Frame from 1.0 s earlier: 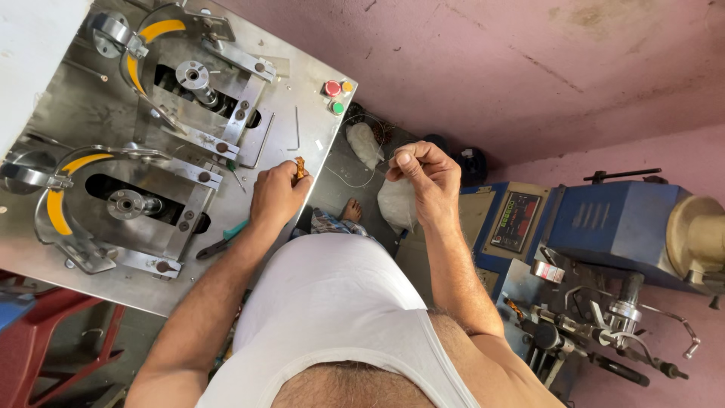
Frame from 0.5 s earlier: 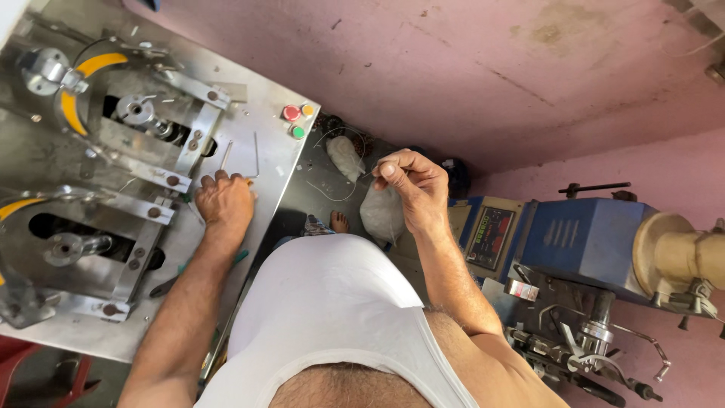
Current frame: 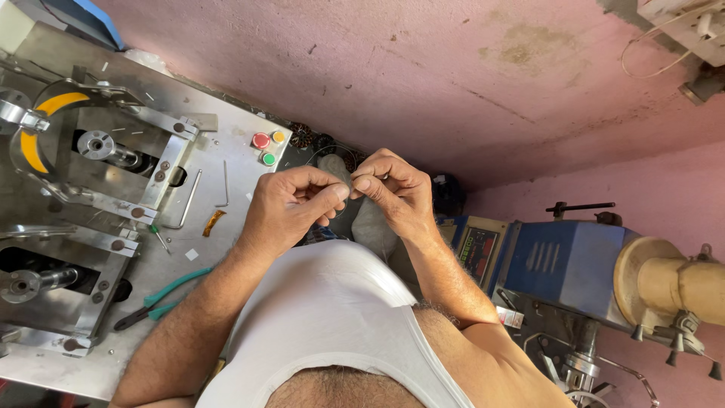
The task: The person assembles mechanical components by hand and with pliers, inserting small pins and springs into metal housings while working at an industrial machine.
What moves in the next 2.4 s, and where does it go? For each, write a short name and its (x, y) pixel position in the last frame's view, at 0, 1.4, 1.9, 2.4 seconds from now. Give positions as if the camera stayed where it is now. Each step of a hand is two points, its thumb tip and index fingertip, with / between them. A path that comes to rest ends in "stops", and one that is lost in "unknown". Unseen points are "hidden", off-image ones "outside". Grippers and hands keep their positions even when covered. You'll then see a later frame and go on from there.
thin metal pin: (350, 190) (392, 178) (405, 182) hidden
left hand: (343, 190)/(344, 189) (376, 186)/(378, 180) (395, 189)/(397, 182) (418, 206)/(411, 191)
right hand: (362, 182)/(358, 180) (411, 163)/(407, 170) (415, 176)/(411, 179) (434, 191)/(429, 192)

